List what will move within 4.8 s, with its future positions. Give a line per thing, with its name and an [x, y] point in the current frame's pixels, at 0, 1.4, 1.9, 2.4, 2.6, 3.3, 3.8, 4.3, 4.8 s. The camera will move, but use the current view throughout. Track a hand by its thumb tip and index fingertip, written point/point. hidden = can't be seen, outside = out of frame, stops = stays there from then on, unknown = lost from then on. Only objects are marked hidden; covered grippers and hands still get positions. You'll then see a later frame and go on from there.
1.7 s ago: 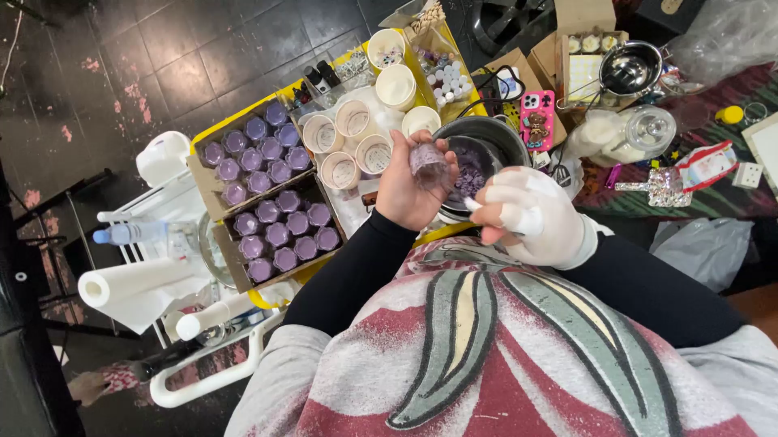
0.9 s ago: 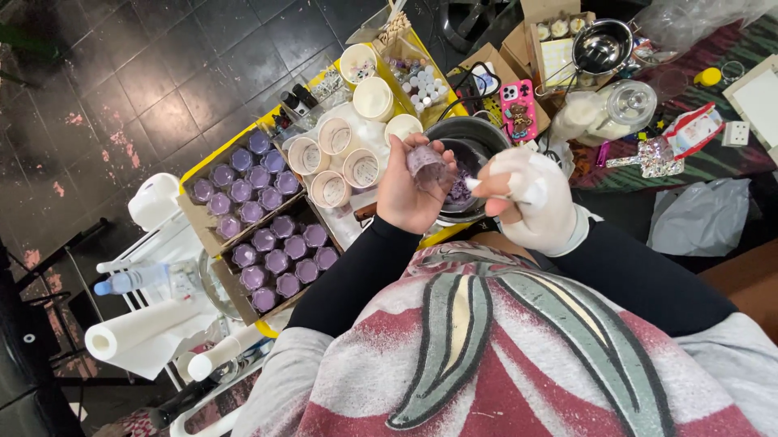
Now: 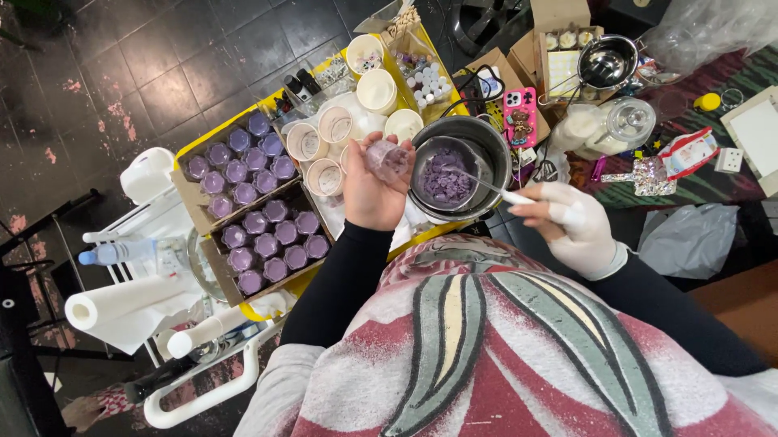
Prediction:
small glass jar with purple wax residue: [387, 160] [420, 159] [422, 161] [422, 161] [426, 159] [414, 159] [418, 156] [420, 147] [410, 152]
thin metal spatula with white handle: [503, 194] [459, 190] [454, 201] [460, 202] [457, 186] [460, 201] [476, 192] [495, 193] [498, 221]
left hand: [350, 142]/[377, 138] [389, 135]/[414, 135] [389, 136]/[415, 137] [389, 138]/[418, 139] [392, 136]/[422, 137] [381, 134]/[407, 134] [379, 137]/[408, 133] [375, 128]/[407, 111] [354, 138]/[386, 117]
right hand: [527, 221]/[518, 210] [459, 202]/[481, 195] [457, 214]/[476, 213] [466, 210]/[482, 212] [460, 194]/[477, 196] [463, 206]/[482, 213] [482, 197]/[502, 207] [501, 200]/[524, 211] [508, 248]/[506, 236]

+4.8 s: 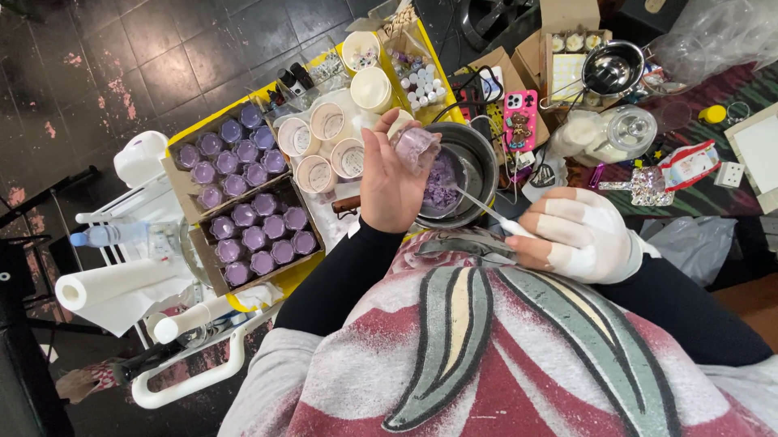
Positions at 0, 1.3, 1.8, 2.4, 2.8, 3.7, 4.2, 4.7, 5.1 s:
small glass jar with purple wax residue: [417, 148] [419, 152] [420, 152] [423, 153] [432, 157] [438, 163] [433, 160] [427, 155] [427, 154]
thin metal spatula with white handle: [503, 222] [494, 220] [482, 189] [462, 203] [463, 204] [470, 216] [476, 211] [476, 206] [472, 185]
left hand: [361, 132]/[393, 111] [352, 132]/[400, 116] [391, 132]/[417, 118] [392, 126]/[420, 126] [403, 131]/[430, 130] [407, 135]/[434, 136] [399, 134]/[427, 131] [388, 133]/[420, 126] [389, 132]/[419, 125]
right hand: [512, 250]/[512, 238] [507, 241]/[511, 232] [494, 215]/[499, 200] [477, 243]/[476, 222] [472, 245]/[472, 227] [482, 258]/[480, 234] [490, 250]/[490, 231] [487, 236]/[490, 221] [481, 202]/[483, 194]

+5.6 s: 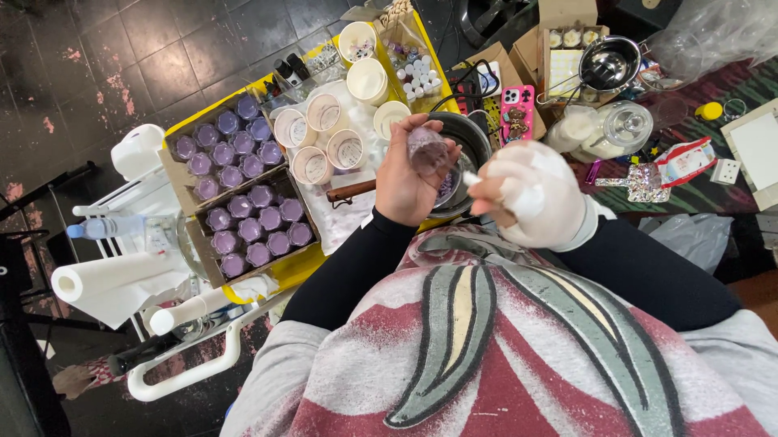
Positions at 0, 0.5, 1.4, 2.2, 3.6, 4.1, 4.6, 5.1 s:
small glass jar with purple wax residue: [427, 149] [429, 150] [436, 152] [445, 149] [434, 149] [443, 150] [443, 155] [446, 160]
thin metal spatula with white handle: [468, 177] [466, 188] [475, 195] [502, 194] [483, 174] [484, 183] [493, 193] [501, 199]
left hand: [391, 125]/[422, 120] [394, 126]/[424, 120] [403, 126]/[431, 122] [419, 128]/[438, 115] [419, 118]/[441, 124] [418, 117]/[448, 126] [404, 121]/[454, 136] [401, 129]/[454, 138]
right hand: [466, 206]/[476, 187] [472, 215]/[477, 199] [482, 226]/[487, 212] [507, 237]/[513, 216] [487, 208]/[493, 187] [488, 218]/[494, 200] [496, 227]/[504, 211] [502, 228]/[510, 215]

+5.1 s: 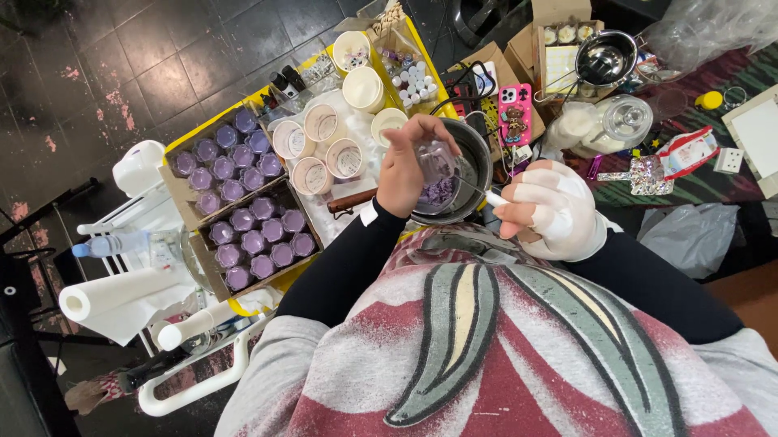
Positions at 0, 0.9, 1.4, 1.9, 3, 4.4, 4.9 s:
small glass jar with purple wax residue: [435, 160] [421, 152] [406, 141] [380, 142] [382, 146] [405, 154] [404, 155]
thin metal spatula with white handle: [490, 197] [473, 206] [505, 178] [477, 180] [523, 192] [451, 187] [446, 183]
left hand: [389, 132]/[443, 139] [369, 112]/[424, 127] [368, 116]/[402, 112] [351, 124]/[371, 115] [353, 127]/[375, 119] [365, 131]/[399, 126] [364, 136]/[396, 129]
right hand: [493, 225]/[499, 212] [483, 244]/[483, 223] [514, 186]/[522, 183] [497, 201]/[490, 189] [551, 204]/[551, 205] [454, 204]/[463, 201] [450, 195]/[467, 199]

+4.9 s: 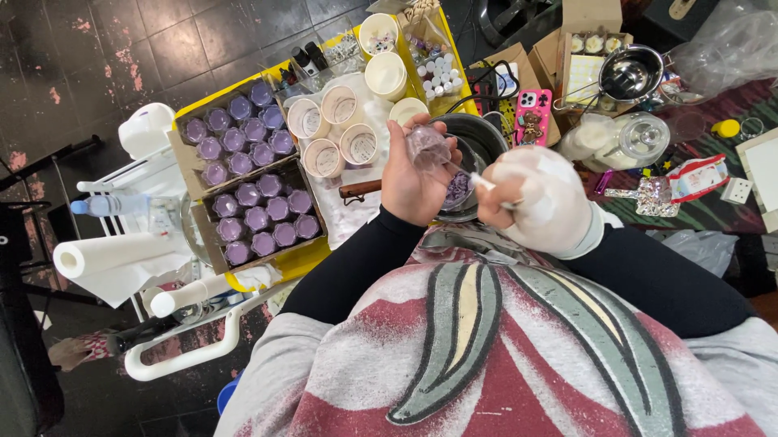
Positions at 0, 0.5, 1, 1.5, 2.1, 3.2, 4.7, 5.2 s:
small glass jar with purple wax residue: [428, 147] [427, 150] [432, 156] [441, 163] [442, 158] [437, 151] [436, 155] [440, 157]
thin metal spatula with white handle: [475, 180] [469, 199] [477, 209] [487, 220] [499, 194] [475, 198] [488, 196] [500, 190]
left hand: [389, 124]/[423, 119] [388, 128]/[422, 121] [394, 130]/[429, 129] [422, 137]/[439, 135] [424, 125]/[446, 126] [414, 124]/[433, 128] [413, 126]/[433, 133] [417, 128]/[437, 133]
right hand: [476, 193]/[496, 199] [476, 219]/[486, 217] [489, 238]/[491, 225] [506, 253]/[511, 242] [506, 214]/[517, 208] [477, 245]/[484, 218] [487, 210]/[503, 208] [502, 207]/[523, 205]

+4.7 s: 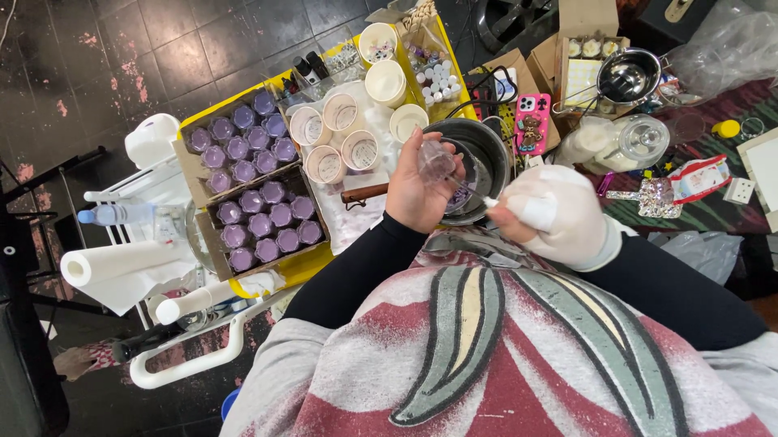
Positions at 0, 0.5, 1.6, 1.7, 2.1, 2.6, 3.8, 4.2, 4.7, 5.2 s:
thin metal spatula with white handle: [487, 200] [500, 194] [492, 198] [502, 202] [491, 202] [487, 218] [488, 195] [498, 197] [517, 195] [498, 194]
left hand: [413, 133]/[433, 139] [417, 135]/[437, 139] [409, 131]/[433, 134] [406, 132]/[430, 136] [406, 133]/[430, 134] [408, 132]/[436, 138] [409, 128]/[445, 138] [409, 130]/[443, 139] [417, 134]/[448, 130] [414, 128]/[440, 128]
right hand: [487, 213]/[503, 211] [502, 211]/[523, 209] [497, 209]/[509, 211] [507, 211]/[519, 214] [496, 213]/[511, 213] [484, 255]/[514, 240] [487, 217]/[510, 209] [500, 215]/[519, 210] [529, 199]/[540, 214] [502, 206]/[517, 211]

